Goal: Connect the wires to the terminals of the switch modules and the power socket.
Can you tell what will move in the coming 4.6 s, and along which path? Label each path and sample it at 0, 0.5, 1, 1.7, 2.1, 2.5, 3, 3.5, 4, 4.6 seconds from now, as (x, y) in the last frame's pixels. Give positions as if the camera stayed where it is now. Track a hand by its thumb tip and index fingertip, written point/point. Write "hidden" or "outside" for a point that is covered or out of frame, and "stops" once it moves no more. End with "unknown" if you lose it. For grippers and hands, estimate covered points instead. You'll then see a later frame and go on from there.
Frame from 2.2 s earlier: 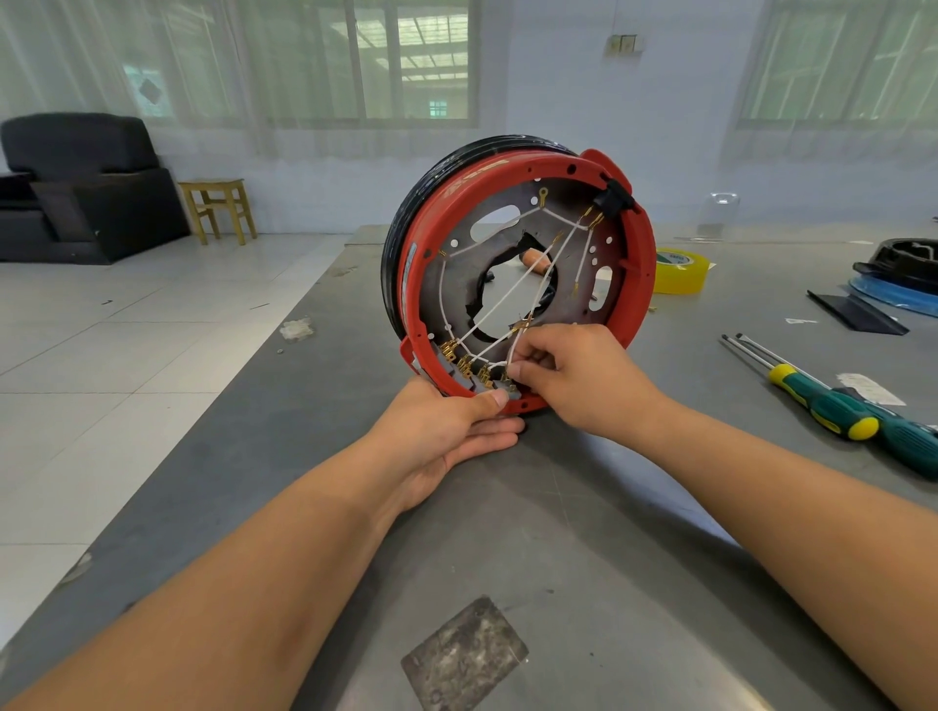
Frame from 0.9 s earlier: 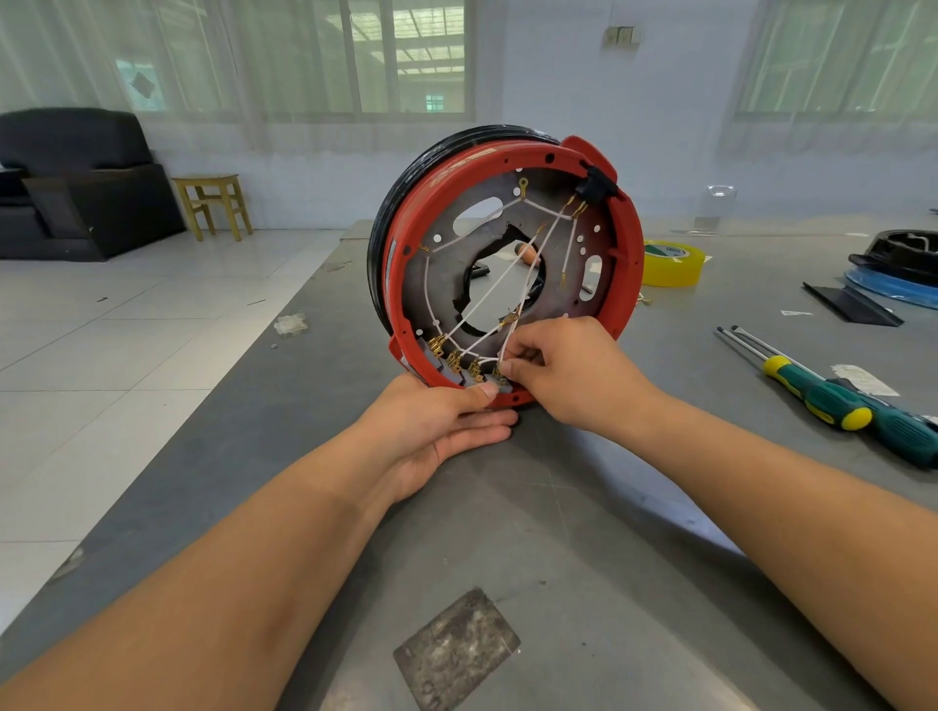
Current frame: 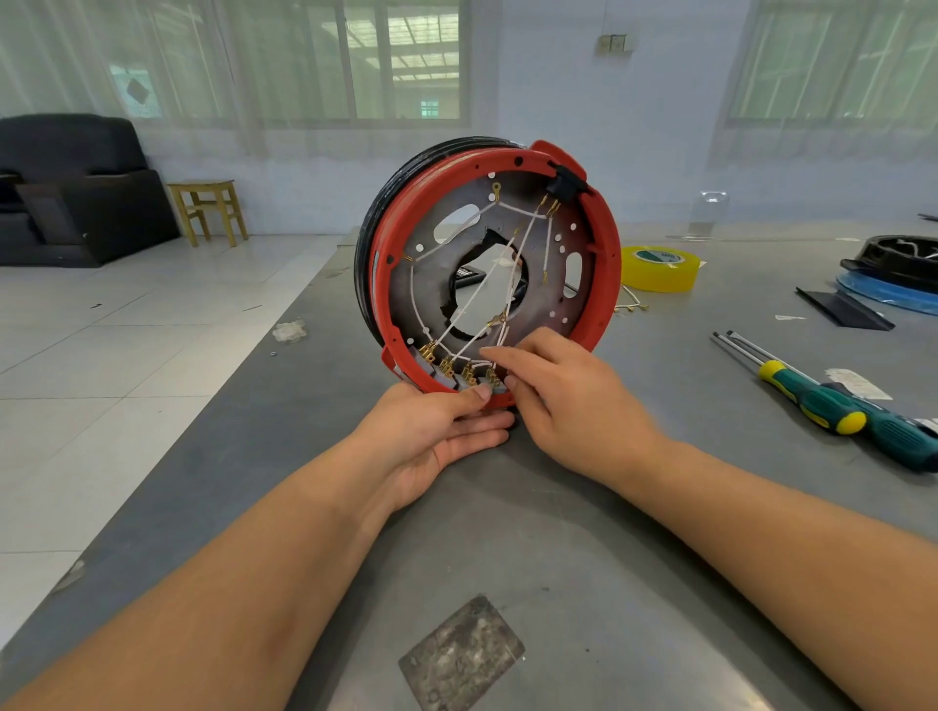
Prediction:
round red and black cooker housing: (488, 273) (490, 274) (479, 269) (470, 267) (463, 265) (456, 269) (445, 265) stops
white wire with brass terminals: (500, 340) (501, 340) (495, 333) (494, 325) (495, 322) (492, 325) (483, 312) (480, 310) (484, 313) (483, 323)
long white wire with brass terminals: (630, 302) (630, 302) (630, 302) (630, 302) (630, 302) (630, 302) (630, 302) (608, 296) (605, 317) (508, 403)
left hand: (491, 395)/(498, 390) (488, 397)/(496, 391) (487, 385)/(497, 385) (433, 348)/(446, 383) (439, 351)/(448, 373) (438, 360)/(450, 380) (435, 348)/(448, 374) (425, 349)/(446, 374) (427, 345)/(448, 374) (426, 347)/(440, 375)
right hand: (516, 376)/(489, 350) (517, 380)/(482, 361) (508, 404)/(496, 363) (518, 380)/(522, 366) (522, 376)/(524, 357) (530, 384)/(543, 356) (548, 367)/(569, 339) (584, 304)/(615, 296) (595, 333)/(599, 345) (506, 412)/(497, 400)

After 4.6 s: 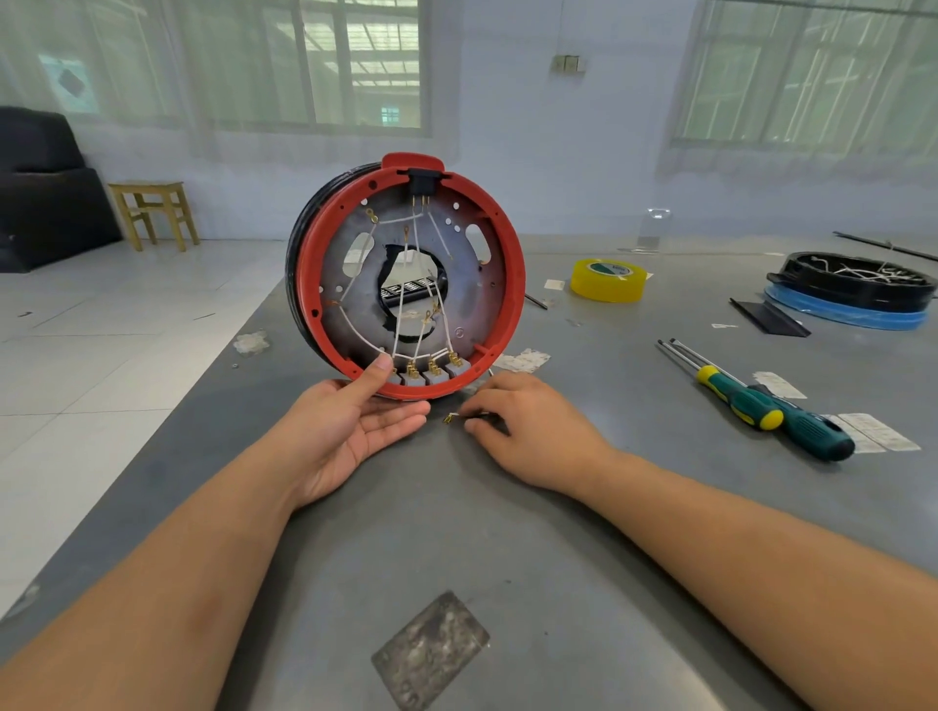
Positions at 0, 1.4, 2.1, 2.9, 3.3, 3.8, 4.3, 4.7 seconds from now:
round red and black cooker housing: (406, 279) (440, 283) (473, 286) (478, 287) (476, 288) stops
long white wire with brass terminals: (472, 410) (533, 336) (528, 323) (528, 318) (514, 318) (507, 313) (503, 314) (497, 320)
left hand: (393, 358)/(406, 385) (404, 361)/(432, 391) (425, 371)/(445, 401) stops
right hand: (470, 418)/(462, 408) (458, 371)/(455, 365) (457, 353)/(452, 357) (452, 356)/(448, 359) (451, 359)/(447, 359) (444, 366)/(439, 363) (442, 367)/(438, 366) (477, 368)/(475, 365)

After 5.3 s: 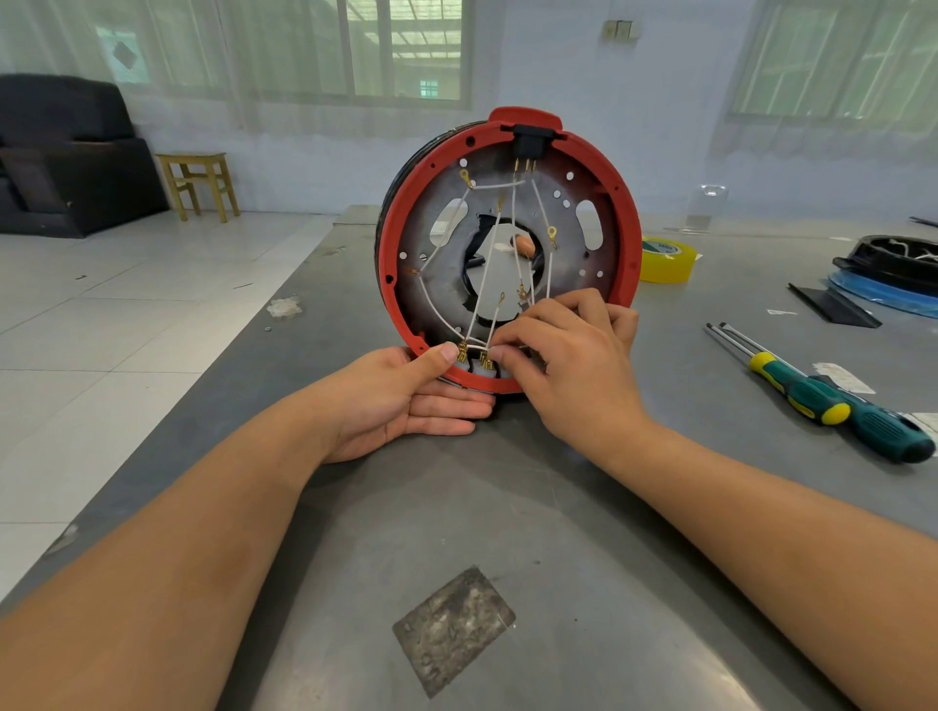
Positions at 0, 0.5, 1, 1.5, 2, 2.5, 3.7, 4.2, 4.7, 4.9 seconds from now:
left hand: (457, 348)/(480, 382) (460, 350)/(483, 383) (458, 350)/(482, 384) (457, 351)/(480, 384) (452, 350)/(473, 381) (443, 322)/(471, 367) (481, 375)/(483, 375) (481, 380)/(485, 377) stops

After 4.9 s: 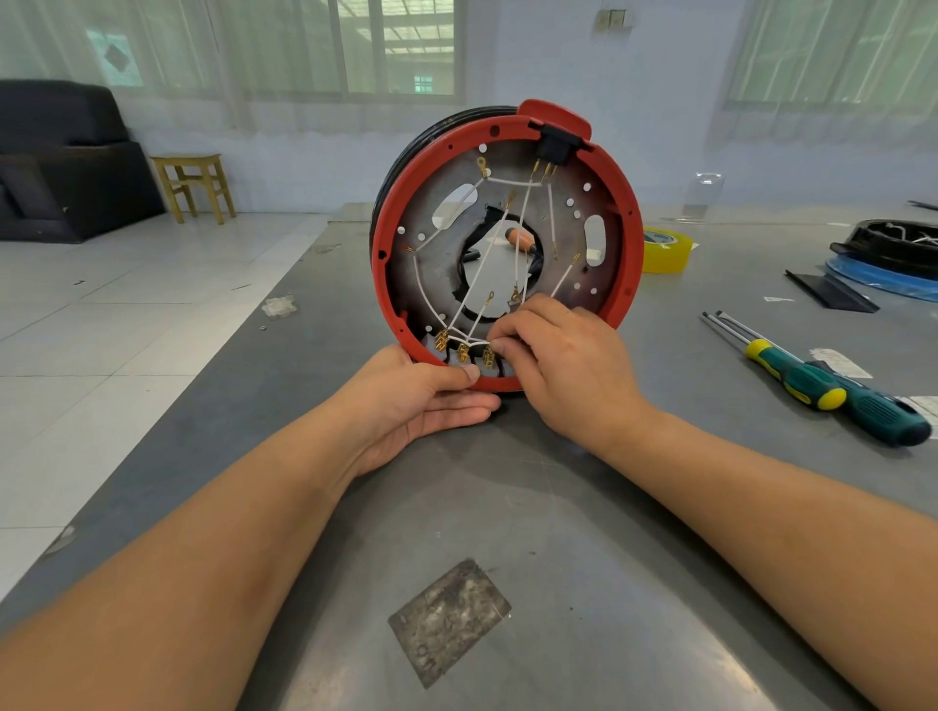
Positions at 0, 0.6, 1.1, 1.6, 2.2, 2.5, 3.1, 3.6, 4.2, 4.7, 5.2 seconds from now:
long white wire with brass terminals: (553, 293) (546, 294) (540, 291) (542, 298) (563, 288) (565, 298) (564, 303) stops
left hand: (477, 379)/(482, 369) (476, 377)/(481, 368) (474, 376)/(480, 370) (475, 367)/(469, 361) (459, 334)/(445, 340) (464, 334)/(458, 342) (487, 367)/(493, 367) stops

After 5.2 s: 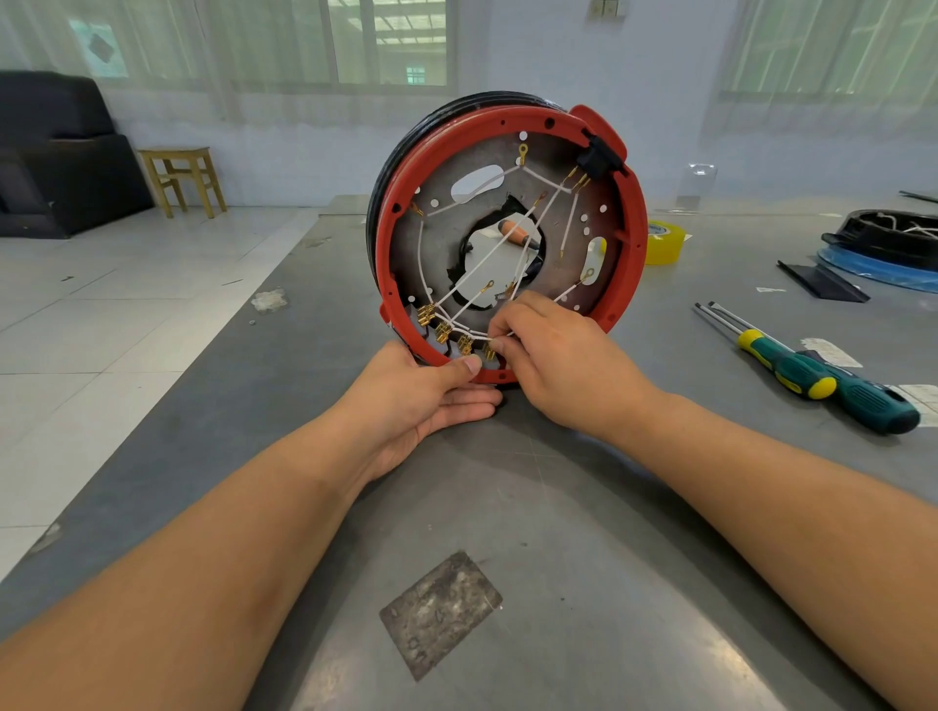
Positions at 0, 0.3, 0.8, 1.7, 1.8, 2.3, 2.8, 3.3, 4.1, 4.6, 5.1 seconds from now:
round red and black cooker housing: (507, 239) (509, 241) (503, 239) (482, 234) (489, 234) (500, 267) (492, 341) (505, 365) (504, 377) stops
long white wire with brass terminals: (558, 298) (559, 295) (552, 294) (537, 284) (544, 281) (558, 269) (565, 288) (574, 308) hidden hidden hidden
left hand: (479, 365)/(486, 362) (480, 366)/(485, 359) (478, 368)/(485, 360) (469, 346)/(481, 363) (469, 339)/(480, 362) (462, 304)/(475, 365) (463, 298)/(426, 380) (523, 407)/(511, 365) (532, 330)/(501, 361) (498, 334)/(502, 330) (481, 320)/(484, 348)
right hand: (501, 337)/(495, 337) (500, 335)/(493, 335) (499, 337)/(493, 339) (486, 366)/(486, 321) (486, 373)/(492, 322) (488, 353)/(504, 310) (503, 355)/(507, 335) (526, 390)/(524, 365) (544, 364)/(528, 355) (552, 360)/(544, 365) (555, 355)/(547, 360)

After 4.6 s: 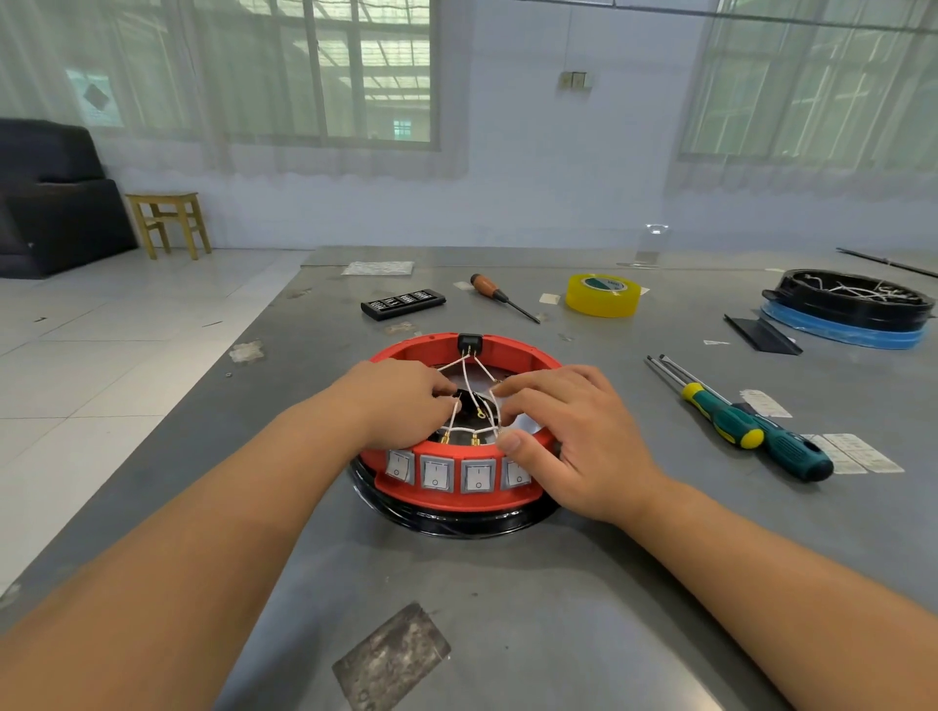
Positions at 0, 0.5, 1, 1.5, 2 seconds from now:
round red and black cooker housing: (460, 432) (456, 432) (456, 429) (463, 423) (423, 437)
pair of green-handled screwdrivers: (736, 419) (736, 419) (721, 413) (650, 414) (552, 453)
left hand: (458, 392)/(464, 385) (443, 379)/(447, 402) (439, 461)/(440, 406) (442, 460)/(428, 408) (385, 476)/(373, 437)
right hand: (498, 422)/(498, 422) (504, 416)/(501, 417) (656, 384)/(681, 372) (640, 421)/(651, 410) (516, 481)/(546, 446)

